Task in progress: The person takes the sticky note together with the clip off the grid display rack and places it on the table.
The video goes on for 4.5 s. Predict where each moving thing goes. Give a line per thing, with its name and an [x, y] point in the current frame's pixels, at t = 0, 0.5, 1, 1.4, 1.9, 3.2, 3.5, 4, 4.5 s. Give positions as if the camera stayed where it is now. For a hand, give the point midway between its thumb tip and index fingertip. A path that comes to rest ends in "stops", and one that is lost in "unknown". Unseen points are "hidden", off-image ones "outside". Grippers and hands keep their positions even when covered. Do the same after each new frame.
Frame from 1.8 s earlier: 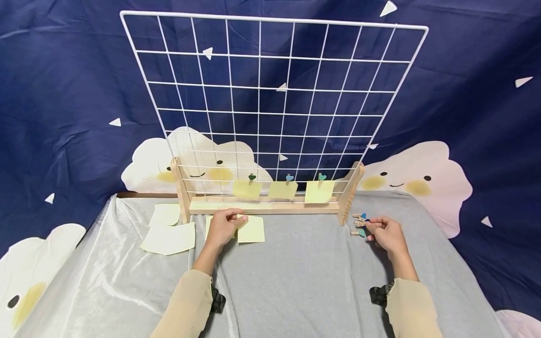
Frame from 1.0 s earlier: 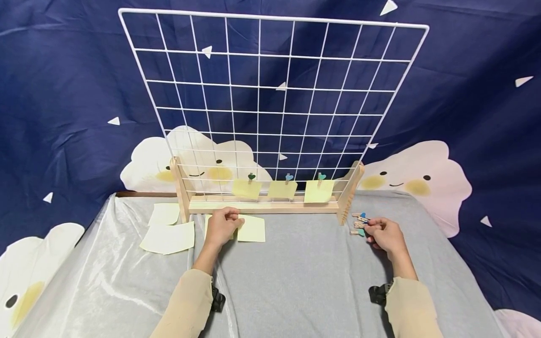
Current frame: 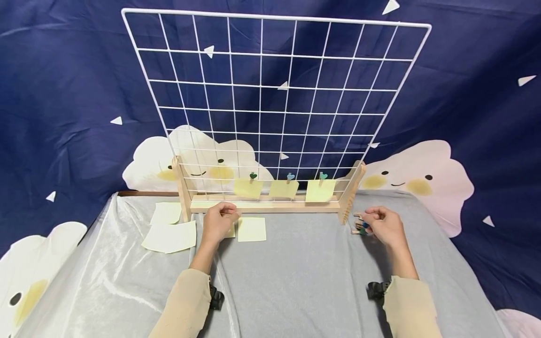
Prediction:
left hand: [244, 211] [243, 208] [240, 202] [240, 199] [240, 196] [242, 190] stops
right hand: [369, 212] [361, 208] [347, 204] [332, 201] [310, 198] [269, 183] [262, 179] stops

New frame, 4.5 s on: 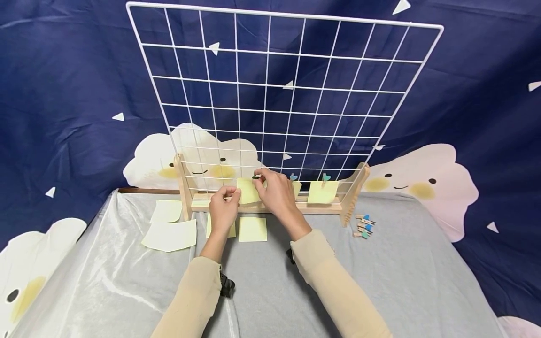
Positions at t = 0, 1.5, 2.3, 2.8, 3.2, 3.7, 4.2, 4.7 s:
yellow sticky note: [248, 191] [249, 194] [249, 197] [251, 199] [254, 200] [257, 203] [261, 206] [264, 208]
wooden clip with dark green heart: [256, 177] [258, 177] [270, 179] [280, 179] [290, 180] [303, 182] [317, 184] [330, 186]
left hand: [245, 190] [243, 193] [243, 197] [245, 198] [248, 200] [250, 203] [254, 206] [257, 209]
right hand: [261, 176] [261, 175] [276, 176] [289, 175] [299, 177] [313, 179] [325, 182] [339, 185]

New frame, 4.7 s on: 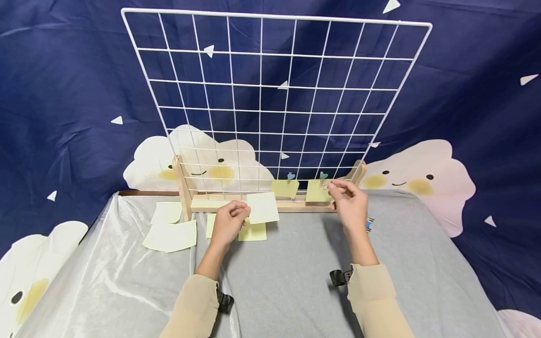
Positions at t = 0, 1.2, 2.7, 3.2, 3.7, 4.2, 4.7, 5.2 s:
yellow sticky note: [263, 207] [275, 211] [283, 221] [284, 220] [285, 223] stops
wooden clip with dark green heart: [328, 184] [352, 193] [362, 208] [361, 215] [360, 219] [360, 220] [360, 220] hidden
left hand: [256, 208] [268, 213] [276, 222] [277, 221] [278, 223] [277, 224] [275, 223] [274, 218]
right hand: [337, 183] [363, 191] [374, 207] [374, 213] [373, 217] [375, 217] [370, 216] [362, 212]

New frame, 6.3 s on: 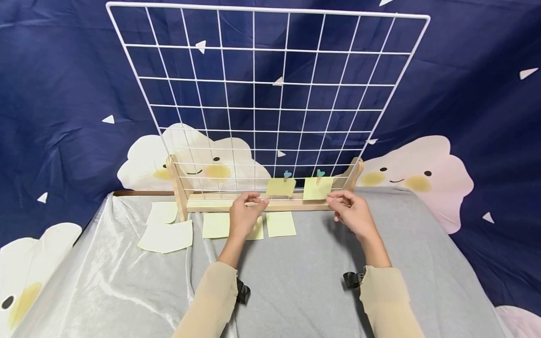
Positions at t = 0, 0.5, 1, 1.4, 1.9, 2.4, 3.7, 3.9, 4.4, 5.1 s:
yellow sticky note: [281, 187] [281, 187] [281, 187] [281, 187] [281, 187] [280, 189] [282, 196] [282, 198] [281, 200] [284, 206]
wooden clip with blue heart: [287, 176] [287, 176] [287, 176] [287, 176] [287, 176] [287, 176] [290, 178] [290, 179] [296, 182] [305, 187]
left hand: [270, 198] [273, 191] [275, 188] [275, 188] [277, 187] [280, 192] [279, 198] [278, 200] [276, 201] [278, 205]
right hand: [333, 198] [317, 186] [302, 179] [294, 175] [291, 175] [292, 174] [296, 174] [296, 175] [302, 180] [313, 186]

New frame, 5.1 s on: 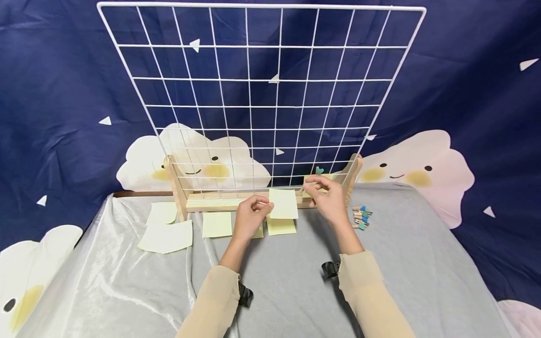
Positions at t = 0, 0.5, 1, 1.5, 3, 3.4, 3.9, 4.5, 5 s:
yellow sticky note: [283, 204] [283, 207] [284, 210] [289, 210] [303, 216] [306, 220] stops
wooden clip with blue heart: [304, 185] [315, 191] [326, 196] [340, 200] [358, 208] stops
left hand: [278, 203] [277, 207] [278, 210] [282, 211] [296, 216] [300, 219] stops
right hand: [312, 183] [321, 189] [333, 192] [347, 194] [372, 203] [373, 207] [371, 213] stops

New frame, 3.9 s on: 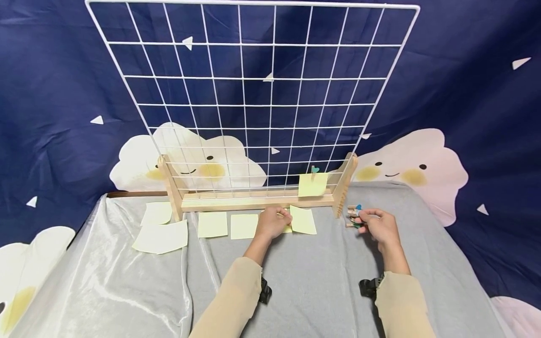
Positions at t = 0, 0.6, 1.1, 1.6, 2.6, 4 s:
left hand: [297, 218] [296, 219] [293, 220] [293, 216] [298, 196] [309, 195]
right hand: [367, 211] [366, 214] [364, 211] [362, 206] [341, 187] [319, 167]

